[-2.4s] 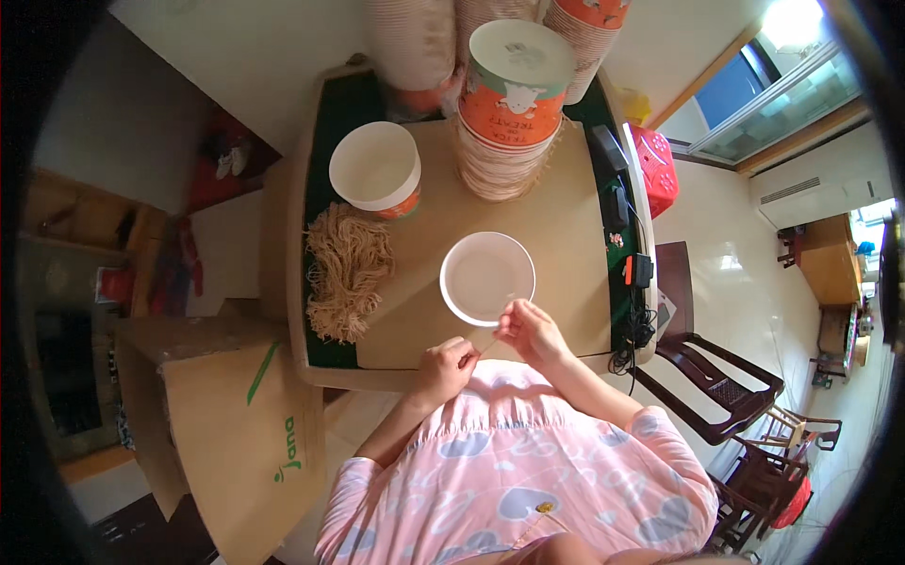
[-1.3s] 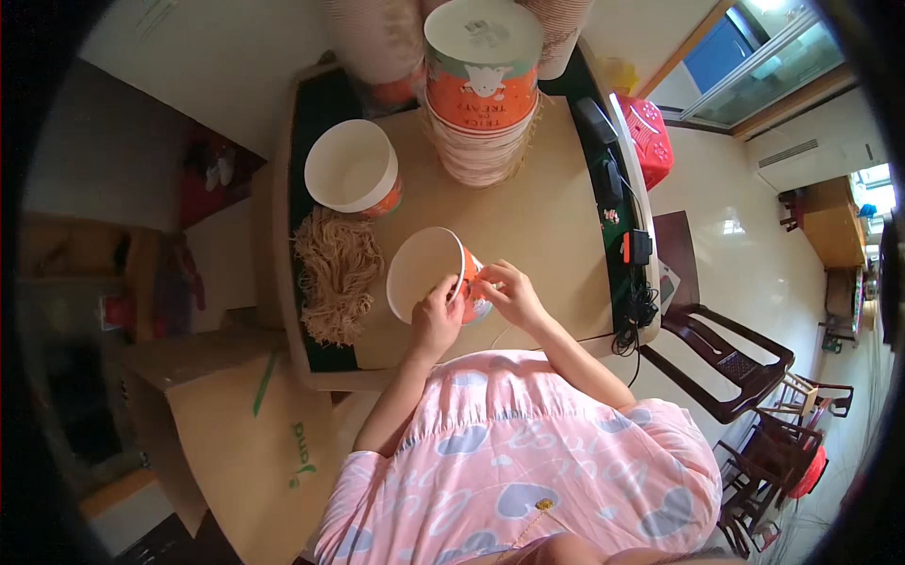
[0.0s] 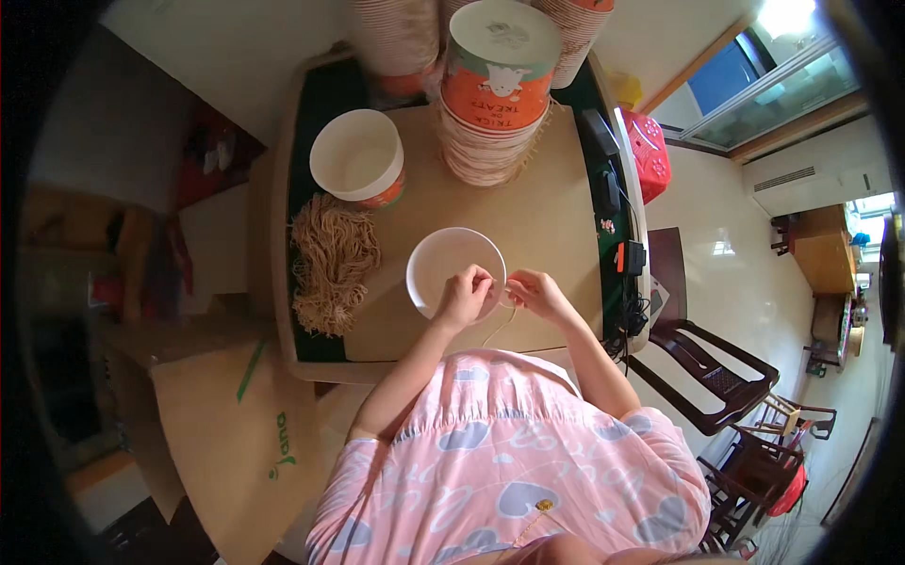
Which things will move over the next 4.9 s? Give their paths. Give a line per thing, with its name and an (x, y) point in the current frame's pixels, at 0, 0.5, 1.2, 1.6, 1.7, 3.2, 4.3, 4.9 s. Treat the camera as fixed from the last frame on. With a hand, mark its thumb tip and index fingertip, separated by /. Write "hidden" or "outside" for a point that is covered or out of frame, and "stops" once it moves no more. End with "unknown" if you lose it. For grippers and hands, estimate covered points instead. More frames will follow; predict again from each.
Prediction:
piece of tan twine: (505, 322) (502, 322) (502, 317) (495, 320) (489, 323) (484, 319) (484, 327) (485, 327)
left hand: (486, 279)/(486, 280) (490, 280)/(489, 272) (492, 277)/(486, 260) (498, 279)/(502, 271) (503, 279)/(505, 272) (500, 275)/(500, 277) (494, 283)/(490, 283) (493, 283)/(491, 284)
right hand: (512, 287)/(504, 283) (499, 284)/(495, 257) (503, 282)/(502, 255) (503, 279)/(504, 274) (504, 278)/(505, 274) (510, 282)/(510, 278) (505, 280)/(503, 281) (502, 281)/(501, 284)

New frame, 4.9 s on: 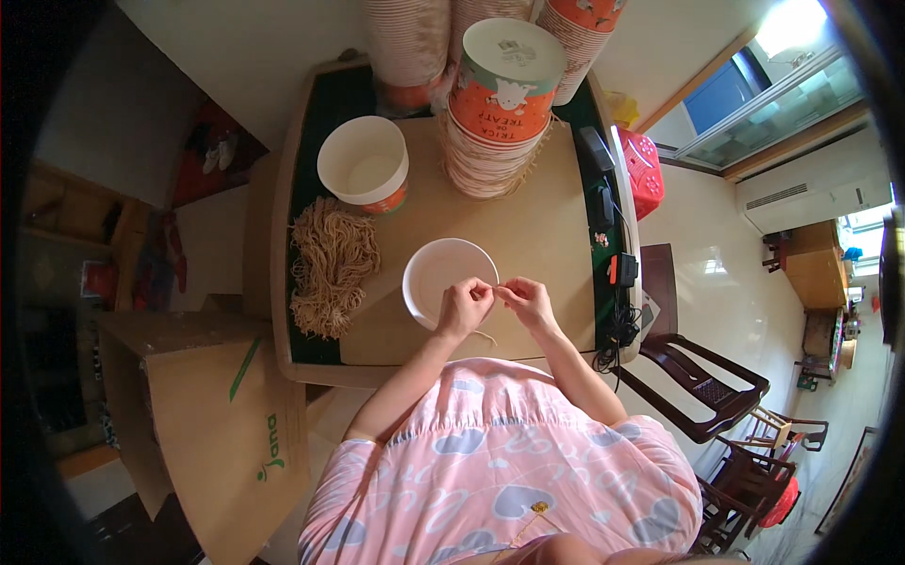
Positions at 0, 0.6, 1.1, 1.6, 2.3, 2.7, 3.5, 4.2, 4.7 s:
piece of tan twine: (481, 333) (479, 333) (480, 333) (479, 333) (467, 335) stops
left hand: (489, 291)/(488, 292) (486, 293)/(486, 290) (491, 291)/(489, 291) (490, 290)/(489, 290) (472, 291)/(472, 292) (477, 291)/(477, 287) (475, 295)/(474, 291) stops

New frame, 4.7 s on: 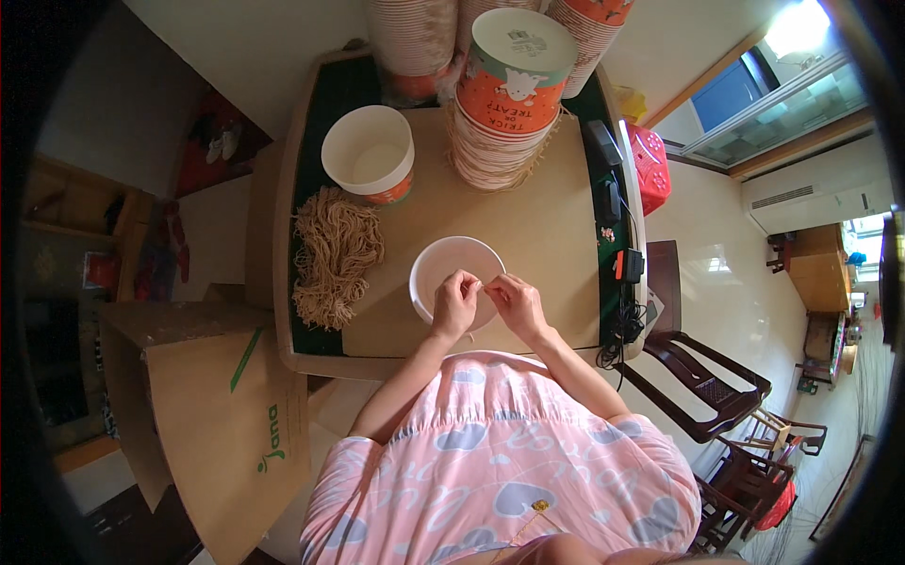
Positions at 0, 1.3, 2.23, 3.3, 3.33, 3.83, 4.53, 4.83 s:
orange trick-or-treat paper bucket: (457, 282) (462, 283) (480, 260) (467, 243) (466, 244) (463, 251) stops
piece of tan twine: (470, 335) (512, 303) (473, 277) (479, 300) (478, 300) (482, 271) stops
left hand: (477, 282)/(473, 284) (506, 330)/(516, 323) (467, 308)/(476, 292) (478, 268)/(481, 258) (477, 266)/(478, 259) (478, 276)/(482, 268) (481, 272)/(484, 263) (483, 271)/(486, 262)
right hand: (491, 290)/(492, 288) (512, 278)/(512, 274) (525, 295)/(520, 286) (497, 344)/(494, 343) (497, 334)/(494, 334) (495, 272)/(497, 269) (499, 277)/(500, 270) (499, 280)/(501, 275)

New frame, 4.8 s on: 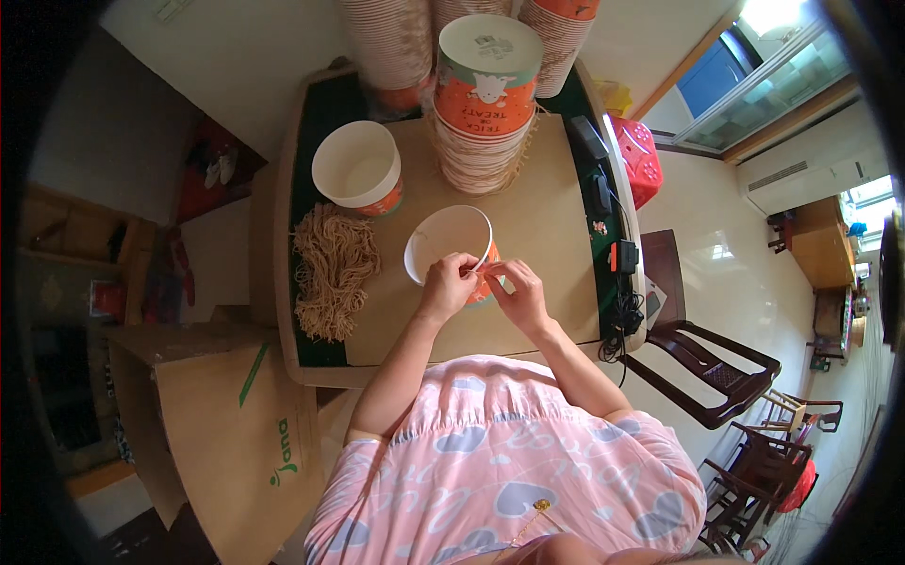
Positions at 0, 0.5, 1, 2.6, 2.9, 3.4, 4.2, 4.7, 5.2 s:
orange trick-or-treat paper bucket: (452, 253) (453, 251) (457, 252) (453, 278) (452, 279) (452, 280) (453, 283) (448, 290) (452, 292)
piece of tan twine: (472, 270) (429, 248) (430, 243) (428, 289) (426, 289) (473, 288) (497, 293) (483, 298) (490, 300)
left hand: (476, 272)/(478, 264) (475, 270)/(477, 261) (478, 271)/(480, 263) (491, 275)/(492, 272) (484, 278)/(483, 279) (473, 292)/(470, 291) (493, 284)/(487, 286) (478, 287)/(479, 292) (489, 291)/(490, 298)
right hand: (492, 280)/(492, 275) (491, 283)/(492, 280) (492, 271)/(494, 265) (505, 274)/(504, 271) (508, 273)/(507, 268) (483, 295)/(483, 290) (506, 297)/(506, 292) (493, 300)/(494, 296) (495, 303)/(496, 299)

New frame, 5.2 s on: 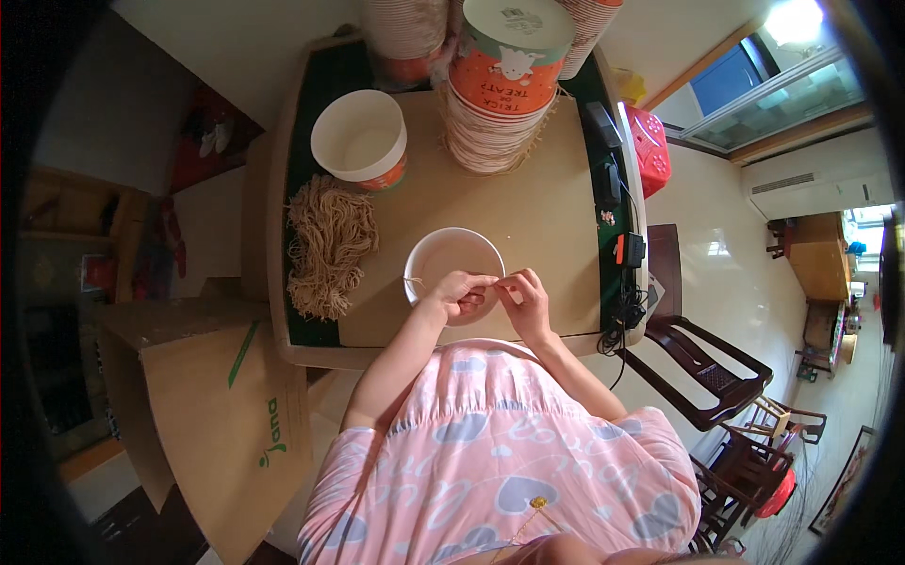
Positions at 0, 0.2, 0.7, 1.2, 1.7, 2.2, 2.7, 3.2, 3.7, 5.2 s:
left hand: (492, 276)/(493, 284) (493, 279)/(494, 284) (497, 284)/(499, 284) (496, 289)/(495, 287) (492, 285)/(495, 292) (492, 282)/(493, 283) (498, 294)/(496, 291) (494, 288)/(493, 286) (492, 281)/(490, 278) (480, 281)/(479, 276)

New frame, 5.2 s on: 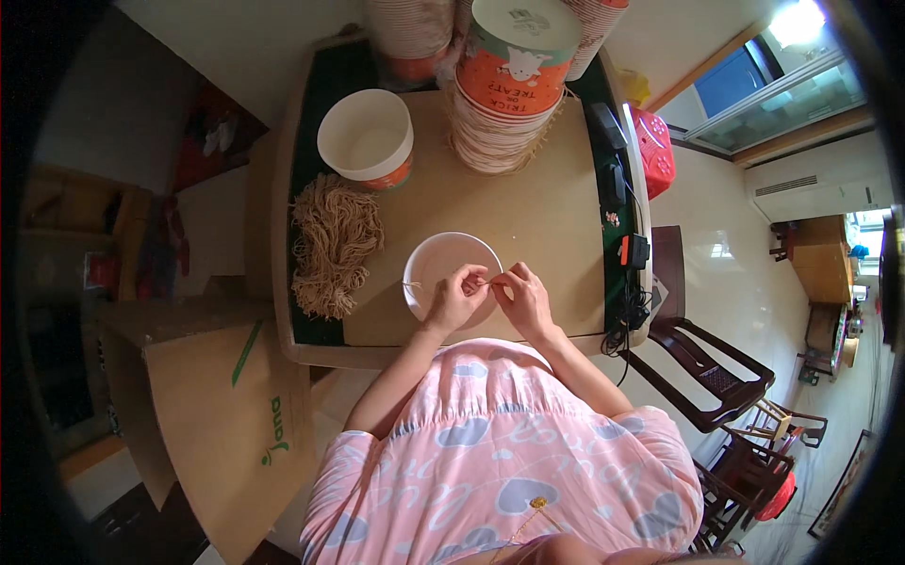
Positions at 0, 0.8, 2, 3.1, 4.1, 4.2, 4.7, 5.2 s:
orange trick-or-treat paper bucket: (452, 280) (452, 290) (453, 286) (477, 303) (497, 245) (510, 168) (522, 30) (519, 54)
piece of tan twine: (488, 282) (488, 283) (427, 302) (475, 256) (497, 251) (510, 194) (524, 63) (509, 95)
left hand: (485, 282)/(483, 276) (481, 284)/(481, 280) (487, 293)/(484, 294) (433, 267)/(438, 279) (442, 233)/(439, 216) (441, 156)/(433, 111) (465, 37)/outside (363, 137)/(342, 108)
right hand: (497, 288)/(496, 284) (496, 287)/(497, 285) (504, 284)/(506, 280) (505, 251)/(501, 263) (549, 243)/(535, 230) (604, 190)/(590, 138) (592, 53)/(590, 12) (560, 149)/(555, 130)

